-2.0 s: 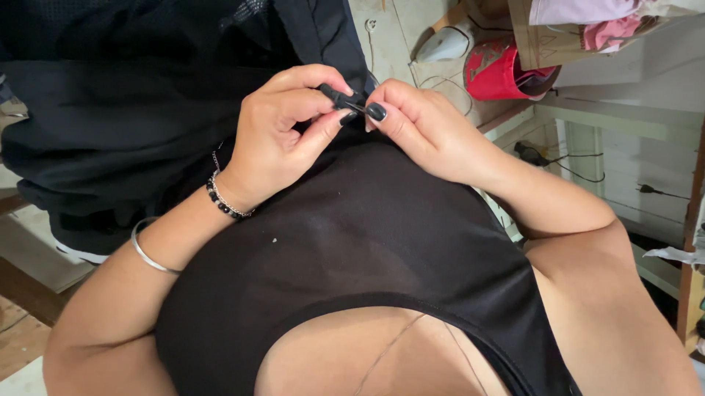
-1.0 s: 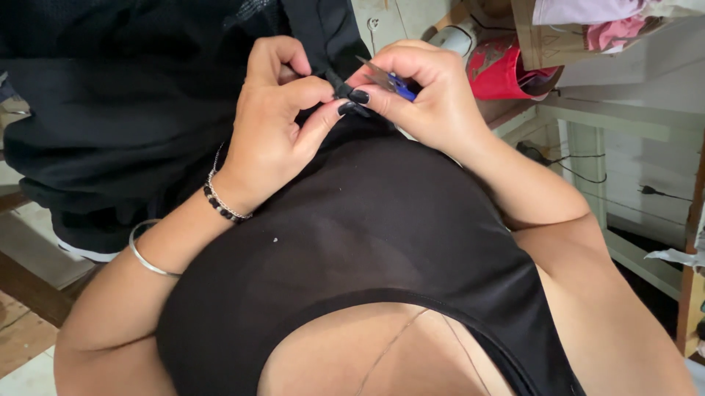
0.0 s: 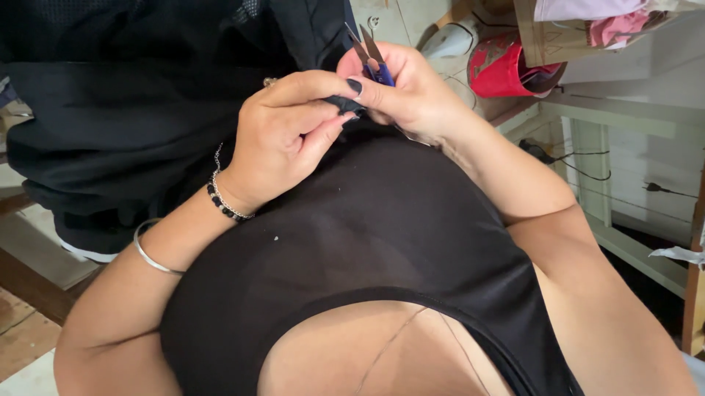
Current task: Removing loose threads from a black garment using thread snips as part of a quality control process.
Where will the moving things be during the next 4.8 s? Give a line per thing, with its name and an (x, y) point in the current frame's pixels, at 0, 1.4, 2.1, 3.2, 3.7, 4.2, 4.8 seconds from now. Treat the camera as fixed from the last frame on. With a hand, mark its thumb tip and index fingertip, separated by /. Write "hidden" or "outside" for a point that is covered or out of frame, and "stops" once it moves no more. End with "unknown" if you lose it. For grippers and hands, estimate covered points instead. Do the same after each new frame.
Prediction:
black garment with mesh lining: (174, 105) (177, 104) (175, 102) (174, 87) stops
blue-handled thread snips: (373, 64) (380, 110) (379, 110) (408, 81) (379, 87) (377, 82) (390, 61)
left hand: (351, 109)/(338, 122) (343, 105)/(329, 131) (342, 108)/(328, 133) (341, 104)/(330, 109) (330, 90)/(324, 104) (338, 100)/(322, 116) (338, 105)/(327, 124)
right hand: (350, 87)/(348, 82) (384, 113)/(379, 114) (385, 114)/(375, 117) (376, 112)/(369, 67) (349, 86)/(353, 76) (357, 86)/(354, 82) (379, 49)/(359, 75)

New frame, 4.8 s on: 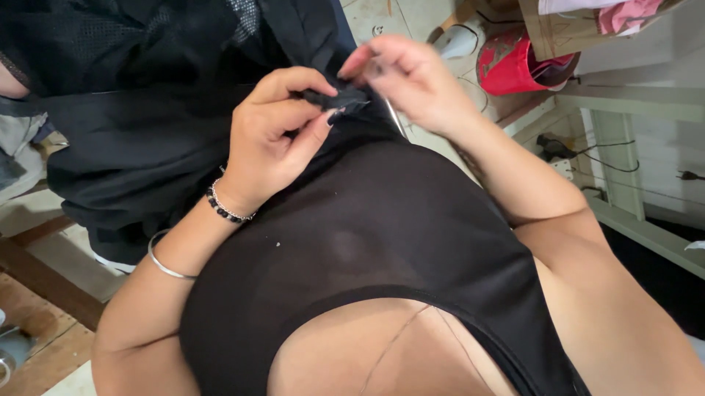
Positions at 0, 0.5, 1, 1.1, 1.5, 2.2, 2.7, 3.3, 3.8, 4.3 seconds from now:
blue-handled thread snips: (380, 68) (369, 113) (368, 115) (367, 115) (364, 116) (370, 98) (372, 96) (369, 88) (370, 113) (369, 120)
left hand: (333, 113)/(324, 131) (333, 116)/(328, 133) (335, 121)/(326, 140) (335, 122)/(327, 141) (337, 124)/(329, 142) (326, 105)/(315, 116) (332, 114)/(329, 123) (341, 125)/(338, 137) (333, 118)/(326, 136) (337, 122)/(323, 145)
right hand: (368, 58)/(352, 84) (376, 114)/(374, 117) (372, 118)/(378, 121) (371, 118)/(379, 122) (369, 120)/(380, 125) (343, 102)/(342, 92) (357, 103)/(354, 94) (348, 99)/(347, 105) (382, 115)/(369, 129) (377, 125)/(369, 132)

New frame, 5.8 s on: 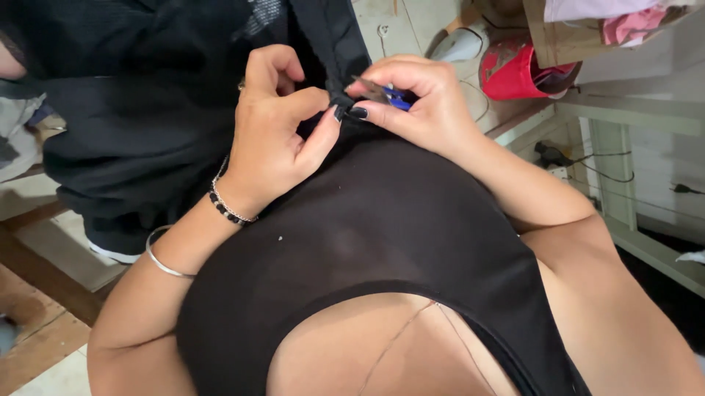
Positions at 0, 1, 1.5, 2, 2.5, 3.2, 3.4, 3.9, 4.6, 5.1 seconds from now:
black garment with mesh lining: (183, 107) (183, 106) (188, 107) (189, 108) (187, 109) (185, 112) (181, 110) (184, 115) (184, 111) (162, 89)
blue-handled thread snips: (388, 96) (381, 78) (404, 70) (376, 114) (368, 115) (366, 119) (404, 93) (373, 101) (382, 79) (418, 3)
left hand: (338, 111)/(328, 118) (343, 107)/(337, 116) (342, 107)/(328, 131) (347, 114)/(336, 133) (349, 118)/(331, 143) (353, 133)/(355, 142) (342, 110)/(332, 119) (338, 107)/(330, 120) (343, 108)/(341, 108) (320, 66)/(328, 50)
right hand: (356, 109)/(355, 89) (360, 86)/(359, 96) (408, 67)/(375, 78) (381, 116)/(383, 119) (375, 115)/(374, 127) (370, 119)/(376, 137) (387, 106)/(371, 89) (354, 101)/(356, 93) (358, 81)/(360, 84) (394, 3)/(390, 3)

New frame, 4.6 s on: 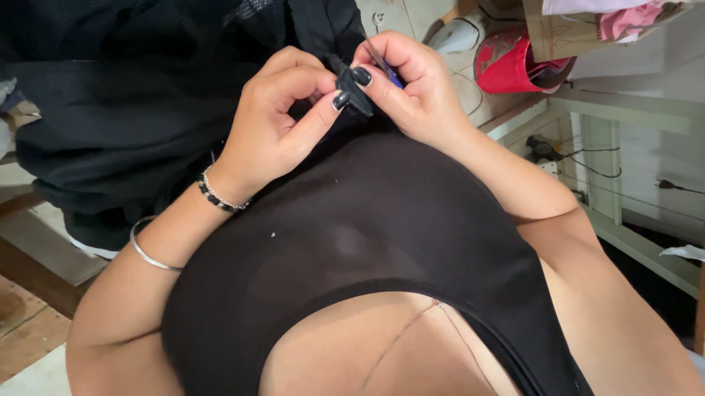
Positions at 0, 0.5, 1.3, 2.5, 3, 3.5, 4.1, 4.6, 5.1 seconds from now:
black garment with mesh lining: (173, 97) (149, 72) (120, 110) (161, 101) (176, 95) (174, 99) (171, 101) (163, 112) (166, 108)
blue-handled thread snips: (384, 67) outside (374, 36) (378, 55) (379, 46) (393, 58) (431, 35) (380, 100) (376, 98)
left hand: (343, 98)/(341, 98) (320, 52)/(329, 35) unknown
right hand: (359, 69)/(361, 73) outside (337, 60)/(344, 54) (357, 60)/(349, 53) (359, 68)/(352, 69) (356, 69)/(358, 69) (413, 44)/(388, 47) (387, 108)/(386, 93) (383, 104)/(387, 98)

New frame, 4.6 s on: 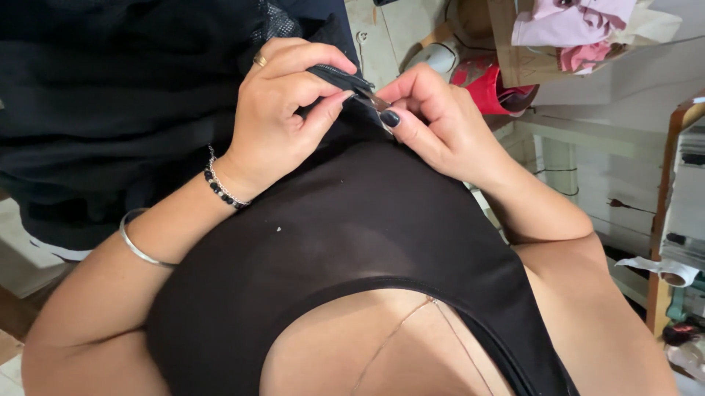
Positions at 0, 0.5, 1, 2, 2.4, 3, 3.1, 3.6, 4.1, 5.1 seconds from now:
black garment with mesh lining: (165, 105) (169, 100) (171, 96) (182, 91) (189, 88) (196, 85) (197, 85) (199, 84) (187, 88) (177, 119)
blue-handled thread snips: (381, 107) (377, 104) (373, 102) (385, 81) (398, 88) (416, 84) (408, 88) (396, 67) (425, 94) (390, 119)
left hand: (352, 84)/(341, 100) (356, 90)/(345, 104) (357, 96)/(347, 108) (348, 95)/(343, 102) (360, 88)/(345, 107) (369, 90)/(347, 90) (370, 89)/(344, 98) (374, 101)/(349, 129) (355, 93)/(338, 121) (361, 114)/(364, 124)
right hand: (388, 113)/(386, 101) (384, 110)/(386, 105) (378, 106)/(388, 111) (367, 88)/(368, 79) (374, 89)/(370, 83) (377, 85)/(374, 83) (372, 89)/(372, 85) (375, 84)/(368, 78) (435, 107)/(407, 81) (400, 124)/(396, 140)

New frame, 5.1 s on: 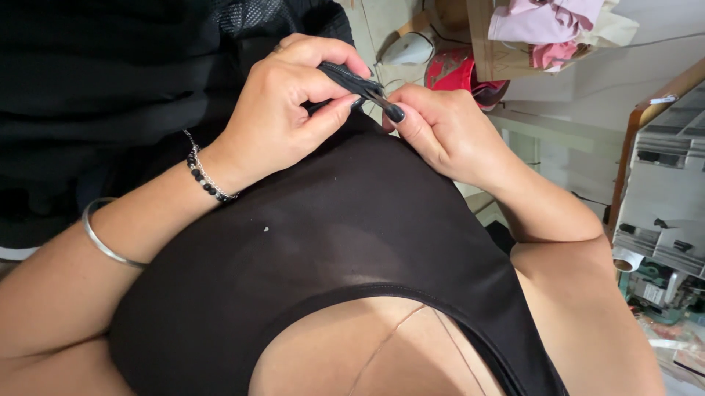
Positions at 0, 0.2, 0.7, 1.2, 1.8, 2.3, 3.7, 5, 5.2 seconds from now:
black garment with mesh lining: (143, 93) (143, 92) (143, 86) (144, 79) (164, 71) (168, 71) (181, 68) stops
blue-handled thread snips: (384, 105) (385, 104) (380, 99) (426, 89) (385, 98) (391, 84) (390, 107) (393, 92) (384, 94)
left hand: (356, 97)/(358, 108) (357, 98)/(362, 111) (358, 100)/(365, 112) (358, 102)/(352, 115) (353, 87)/(337, 108) (363, 93)/(356, 112) (365, 93)/(360, 115) (359, 94)/(346, 114) (359, 95)/(349, 108)
right hand: (397, 110)/(389, 127) (393, 107)/(383, 130) (386, 104)/(392, 138) (391, 105)/(393, 92) (372, 94)/(370, 78) (374, 88)/(371, 80) (400, 112)/(389, 129) (371, 98)/(375, 80) (380, 103)/(381, 86)

